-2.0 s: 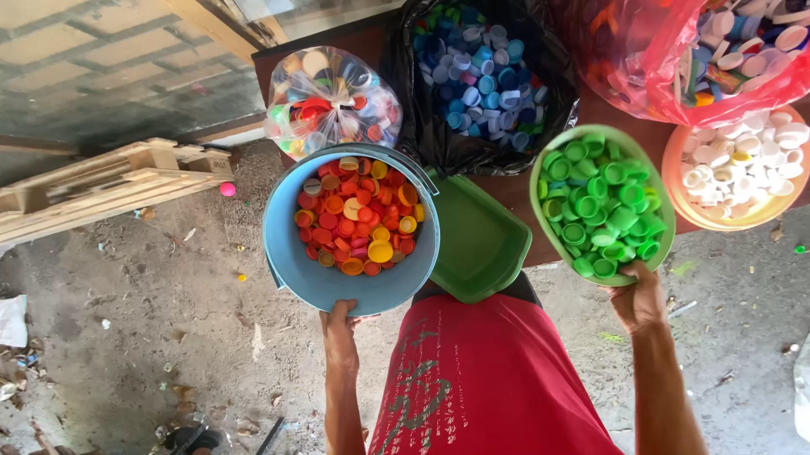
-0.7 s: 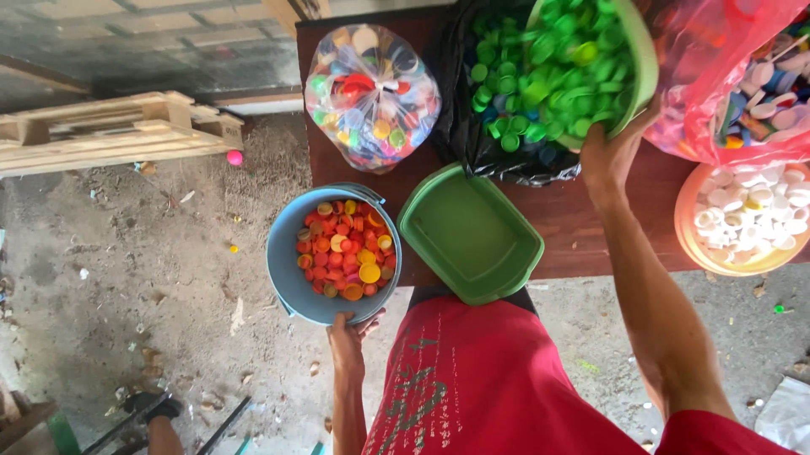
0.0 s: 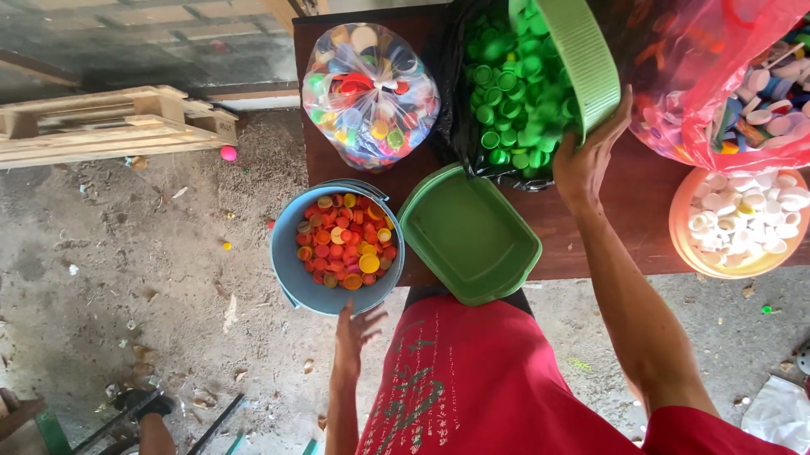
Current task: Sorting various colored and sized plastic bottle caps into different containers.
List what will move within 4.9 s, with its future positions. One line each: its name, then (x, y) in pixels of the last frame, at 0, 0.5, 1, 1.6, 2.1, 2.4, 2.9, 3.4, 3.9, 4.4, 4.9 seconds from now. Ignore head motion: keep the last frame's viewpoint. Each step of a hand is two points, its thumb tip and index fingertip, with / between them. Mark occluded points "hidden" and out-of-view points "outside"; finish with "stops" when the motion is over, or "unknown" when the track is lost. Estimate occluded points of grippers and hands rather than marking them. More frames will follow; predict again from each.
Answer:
light green oval basin: (570, 61) (567, 66) (586, 60) (641, 188) (610, 205) stops
black plastic bag of caps: (513, 91) (513, 91) (503, 91) (533, 77) (541, 79) (508, 94) (507, 88) (533, 69) (532, 65) (533, 60) (527, 57)
left hand: (347, 306)/(363, 299) (458, 253)/(450, 254) (465, 156)/(430, 144) (469, 122)/(459, 120) (468, 143)/(442, 134) (447, 161)/(441, 176) (438, 133)/(430, 127) (447, 129)/(440, 121) (474, 117)/(474, 122) (463, 115)/(465, 125) (449, 108)/(442, 103)
right hand: (575, 134)/(627, 96) (573, 132)/(621, 86) (596, 126)/(653, 96) (639, 254)/(661, 225) (674, 252)/(716, 237) (609, 86)/(615, 60) (597, 10)/(597, 8) (558, 58)/(552, 39) (497, 64)/(501, 69) (477, 151)/(466, 127) (513, 119)/(495, 96)

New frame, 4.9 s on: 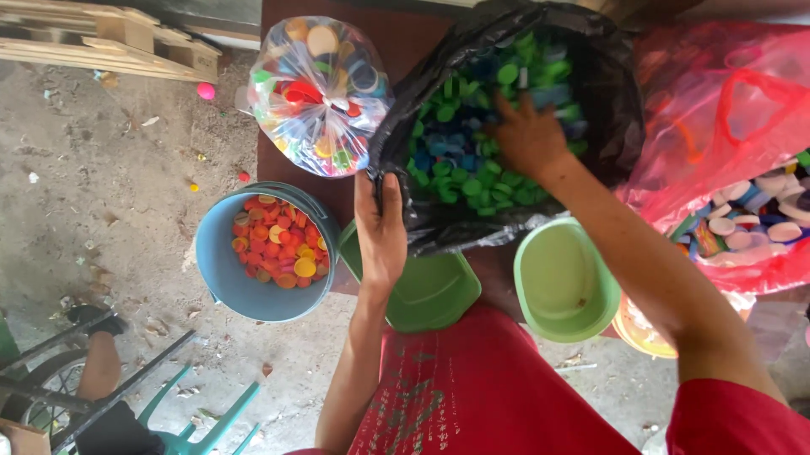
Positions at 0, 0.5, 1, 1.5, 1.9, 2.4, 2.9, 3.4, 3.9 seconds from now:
black plastic bag of caps: (504, 129) (505, 122) (497, 117) (501, 119) (509, 135) (500, 140) (499, 152) stops
left hand: (393, 177)/(390, 164) (396, 170)/(399, 179) (388, 162)/(391, 163) (408, 171)/(408, 161) (435, 170)/(435, 167) (476, 248)/(448, 225) (476, 281)/(469, 251) (471, 282)/(472, 266) (475, 285)/(475, 262)
right hand: (495, 161)/(482, 129) (449, 75)/(470, 64) (465, 188)/(454, 154) (488, 75)/(504, 46) (476, 100)/(498, 80) (521, 187)/(543, 157) (520, 157)/(504, 151) (507, 207)/(526, 172) (502, 162)/(476, 162)

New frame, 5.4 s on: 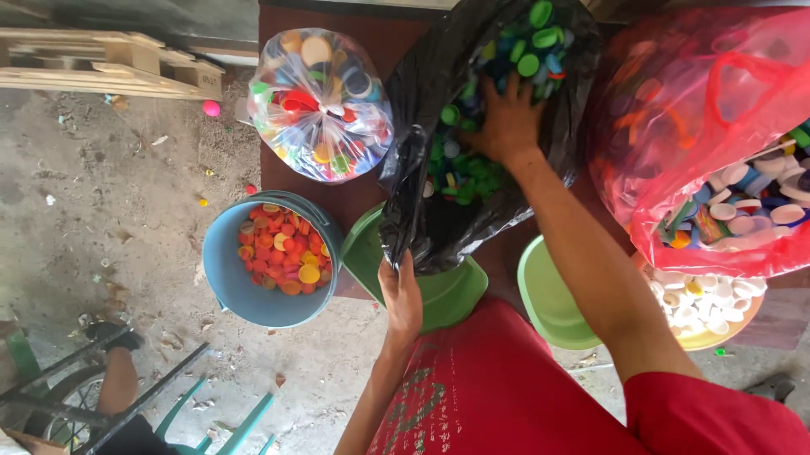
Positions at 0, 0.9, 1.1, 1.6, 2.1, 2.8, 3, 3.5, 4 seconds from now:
blue plastic bucket: (272, 259) (272, 259) (272, 259) (272, 259) (272, 259) (272, 259) (272, 259) (287, 249) (237, 272)
black plastic bag of caps: (483, 134) (479, 144) (478, 145) (482, 150) (502, 130) (500, 125) (470, 141) (475, 155) (475, 155)
left hand: (405, 252)/(410, 244) (409, 246)/(419, 248) (407, 244)/(416, 256) (406, 243)/(408, 231) (387, 217)/(388, 196) (384, 222)/(382, 212) (388, 230)/(377, 224) (238, 287)/(206, 291) (205, 336)/(179, 312)
right hand: (461, 133)/(482, 77) (491, 75)/(514, 37) (464, 141)/(474, 98) (515, 94)/(536, 61) (659, 35)/(656, 4) (685, 71)/(685, 34) (617, 111)/(643, 68) (342, 306)/(348, 272) (293, 318)/(327, 252)

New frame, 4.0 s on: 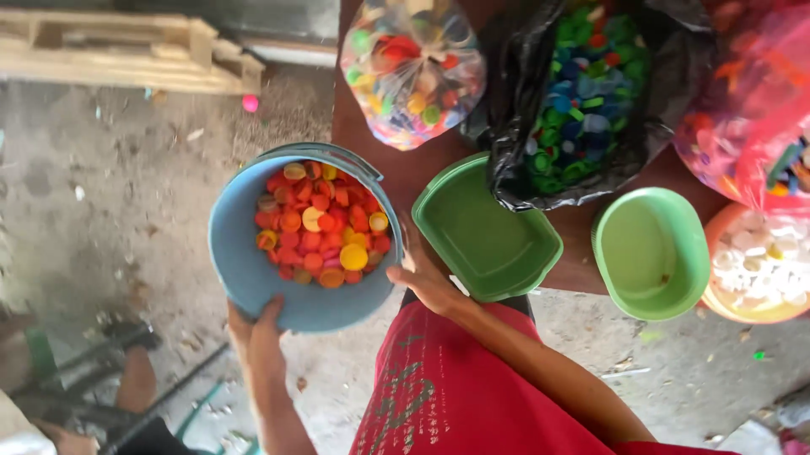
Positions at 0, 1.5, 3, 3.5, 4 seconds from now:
blue plastic bucket: (308, 238) (703, 79) (478, 175) (337, 237) (337, 220)
dark green rectangular tub: (487, 229) (487, 229) (487, 229) (487, 229) (473, 243)
black plastic bag of caps: (592, 101) (557, 105) (574, 98) stops
left hand: (279, 298)/(249, 275) (490, 96)/(519, 51) (366, 225)/(359, 186) (292, 276)/(279, 255) (305, 267)/(292, 245)
right hand: (388, 269)/(403, 216) (630, 161)/outside (559, 284)/(561, 242) (528, 274)/(580, 272) (509, 284)/(507, 278)

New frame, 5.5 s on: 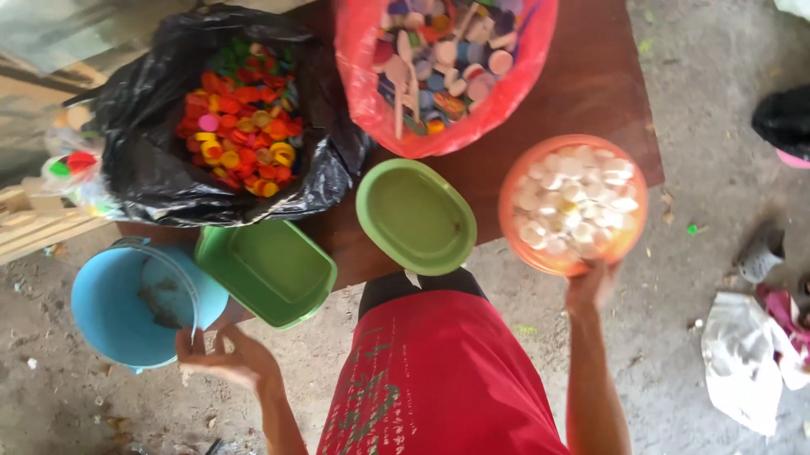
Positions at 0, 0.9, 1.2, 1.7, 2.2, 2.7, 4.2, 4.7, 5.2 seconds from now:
black plastic bag of caps: (230, 119) (183, 146) (185, 158) (190, 133) (169, 146) (184, 138) (231, 129) (219, 107) (227, 118)
round orange bowl: (573, 205) (245, 119) (198, 79) (155, 140) (153, 134) (410, 31) (520, 147) stops
left hand: (223, 326)/(181, 335) (163, 192)/(152, 192) (128, 181)/(109, 165) (94, 165)/(101, 155) (79, 176)/(84, 161) (106, 185)/(116, 173) (113, 188)/(128, 174) (129, 191)/(144, 182) (130, 183)/(148, 175)
right hand: (591, 255)/(614, 239) (335, 134)/(344, 90) (274, 106)/(269, 63) (266, 178)/(238, 135) (278, 177)/(228, 138) (464, 154)/(519, 117) (311, 71)/(300, 62) (298, 58)/(290, 39) (303, 93)/(291, 38)

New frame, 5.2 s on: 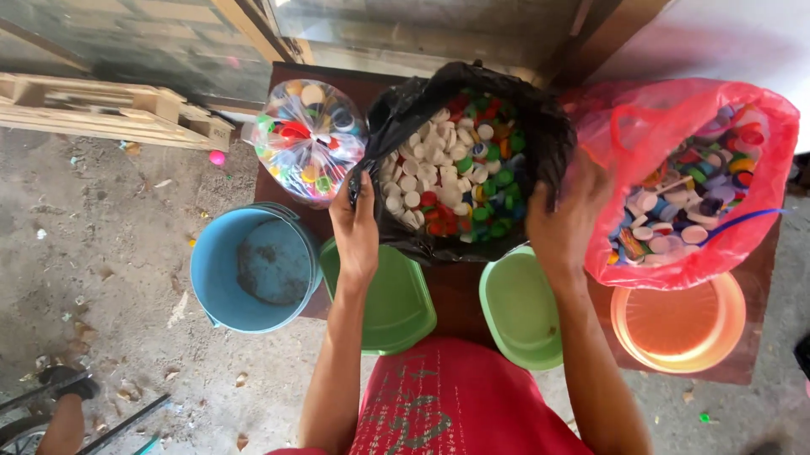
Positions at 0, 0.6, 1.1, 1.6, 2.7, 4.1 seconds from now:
black plastic bag of caps: (463, 164) (454, 154) (452, 146) (448, 152) (442, 135) (431, 140)
left hand: (363, 178)/(373, 175) (363, 183)/(370, 170) (368, 179)/(381, 179) (350, 173)/(354, 153) (340, 157)/(336, 134) (339, 172)/(339, 156)
right hand: (547, 185)/(581, 149) (415, 203)/(406, 161) (423, 200)/(421, 163) (439, 174)/(429, 150) (433, 160)/(433, 145) (430, 186)/(433, 176)

